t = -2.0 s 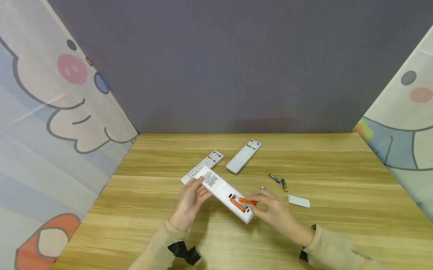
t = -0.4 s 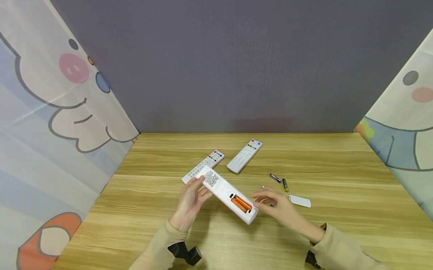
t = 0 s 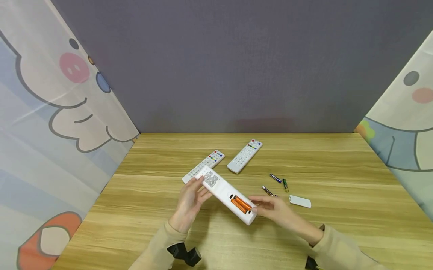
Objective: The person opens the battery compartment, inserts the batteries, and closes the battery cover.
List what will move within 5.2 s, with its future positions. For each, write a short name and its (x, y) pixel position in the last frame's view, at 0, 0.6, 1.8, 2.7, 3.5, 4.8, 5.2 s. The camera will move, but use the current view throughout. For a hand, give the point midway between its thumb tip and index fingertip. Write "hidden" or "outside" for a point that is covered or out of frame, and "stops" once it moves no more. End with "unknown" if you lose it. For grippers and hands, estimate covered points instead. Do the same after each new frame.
orange battery: (243, 203) (242, 204) (242, 204) (239, 205) (235, 206) stops
right hand: (252, 208) (249, 208) (250, 207) (274, 203) (289, 200) (295, 205) (295, 205)

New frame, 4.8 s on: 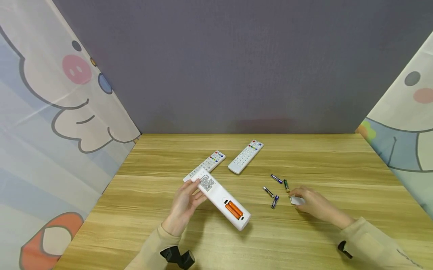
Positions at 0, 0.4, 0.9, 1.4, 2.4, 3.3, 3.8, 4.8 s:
white remote control with QR code: (220, 197) (220, 197) (220, 197) (220, 197) (223, 197) (226, 195) stops
orange battery: (235, 208) (235, 208) (235, 209) (236, 208) (238, 207) (241, 205) (243, 204) (242, 201)
white battery cover: (298, 201) (298, 201) (294, 199) (289, 195) (274, 200) (262, 201) (256, 197) (249, 201)
left hand: (197, 182) (198, 182) (197, 182) (197, 182) (199, 182) (203, 180) (204, 179) (206, 179)
right hand: (296, 205) (296, 205) (293, 203) (289, 198) (274, 198) (262, 201) (255, 203) (247, 208)

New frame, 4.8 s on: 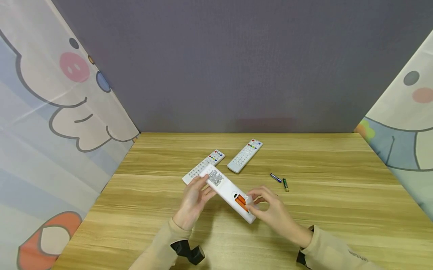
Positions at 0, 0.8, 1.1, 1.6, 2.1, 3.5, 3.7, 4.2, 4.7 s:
white battery cover: (250, 200) (246, 203) (245, 204) (243, 205) (244, 207) (248, 208) hidden hidden hidden
left hand: (206, 178) (208, 178) (209, 178) (208, 178) (209, 180) (215, 175) (215, 175) (216, 175) (211, 174)
right hand: (247, 206) (242, 209) (241, 210) (242, 218) (242, 220) (244, 216) (244, 216) (242, 216) (248, 222)

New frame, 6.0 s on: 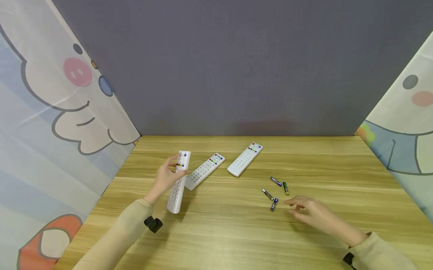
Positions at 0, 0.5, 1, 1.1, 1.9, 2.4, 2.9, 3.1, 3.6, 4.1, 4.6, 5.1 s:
white remote control with QR code: (179, 182) (166, 176) (165, 176) (165, 176) (166, 175) (166, 177) stops
left hand: (180, 165) (172, 161) (170, 161) (170, 162) (171, 165) (171, 167) (173, 168) (175, 163) (192, 163) (202, 166) (206, 172) (206, 172)
right hand: (290, 212) (294, 209) (294, 208) (295, 208) (295, 209) (294, 210) (293, 210) (291, 208) (284, 206) (280, 205) stops

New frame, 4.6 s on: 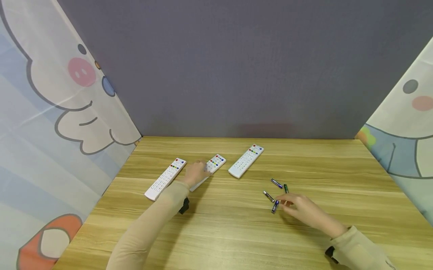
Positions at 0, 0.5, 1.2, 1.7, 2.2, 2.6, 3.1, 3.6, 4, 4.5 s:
white remote control with colored buttons: (206, 173) (207, 172) (210, 169) (212, 166) (215, 167) (219, 170) (221, 178) (223, 184) (226, 185) (229, 184)
left hand: (207, 174) (207, 173) (210, 168) (213, 164) (216, 163) (217, 166) (218, 173) (217, 178) (220, 180) (223, 182)
right hand: (280, 207) (281, 207) (281, 207) (280, 208) (278, 209) (275, 210) (271, 213) (264, 214) (256, 210) (248, 208)

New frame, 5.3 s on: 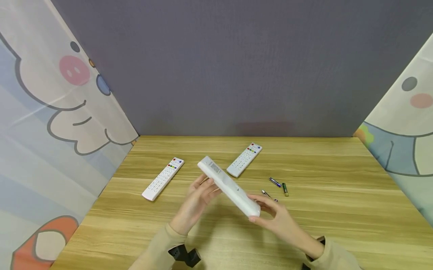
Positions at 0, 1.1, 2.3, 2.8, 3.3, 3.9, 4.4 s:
white remote control with colored buttons: (229, 187) (231, 191) (232, 195) (232, 196) (234, 197) (234, 197) (230, 196)
white battery cover: (248, 202) (250, 207) (250, 211) (250, 214) (251, 213) (252, 213) (256, 209)
right hand: (250, 211) (249, 216) (242, 215) (241, 217) (244, 218) (246, 219) (248, 212)

